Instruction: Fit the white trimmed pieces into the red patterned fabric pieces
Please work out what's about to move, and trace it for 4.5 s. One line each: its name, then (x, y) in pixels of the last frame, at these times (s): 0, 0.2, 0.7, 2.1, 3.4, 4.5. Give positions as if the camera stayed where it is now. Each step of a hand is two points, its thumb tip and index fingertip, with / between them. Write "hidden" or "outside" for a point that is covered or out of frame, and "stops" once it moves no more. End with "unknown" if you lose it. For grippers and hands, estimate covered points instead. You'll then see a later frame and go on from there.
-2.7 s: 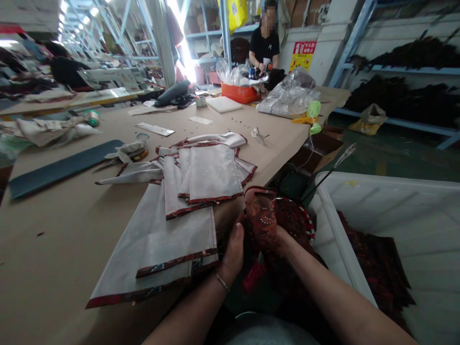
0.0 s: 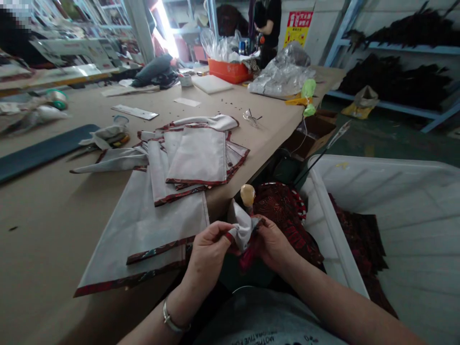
red patterned pouch with white lining: (243, 230) (245, 222) (251, 237) (257, 188) (235, 214) (283, 232)
left hand: (238, 231)/(235, 232) (238, 226)/(234, 232) (239, 211)/(237, 221) (242, 206)/(240, 195) (238, 230)/(239, 223) (170, 182)/(180, 177)
right hand: (253, 221)/(253, 221) (259, 214)/(262, 211) (264, 214)/(253, 214) unknown

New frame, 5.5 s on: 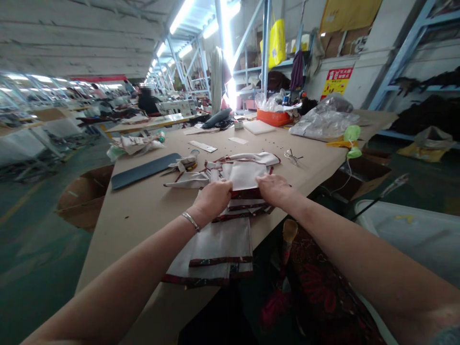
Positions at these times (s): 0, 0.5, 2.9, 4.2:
red patterned pouch with white lining: (246, 179) (270, 217) (302, 207) (335, 256)
red patterned pouch with white lining: hidden (257, 184) (257, 184) (245, 184)
left hand: (227, 192)/(231, 194) (262, 216)/(256, 219) (287, 232)/(291, 232) (235, 200)/(235, 203)
right hand: (260, 186)/(257, 186) (288, 223)/(281, 227) unknown

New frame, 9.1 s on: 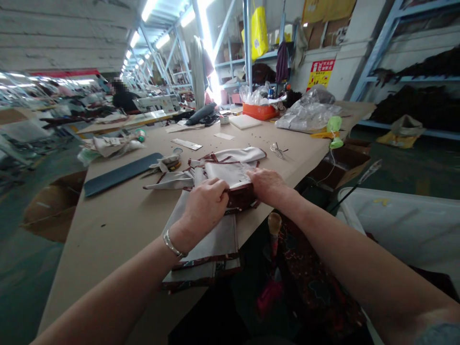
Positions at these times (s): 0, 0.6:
red patterned pouch with white lining: (231, 182) (263, 228)
left hand: (222, 193)/(227, 192) (254, 255)/(248, 260)
right hand: (252, 183)/(247, 180) (277, 244)/(272, 247)

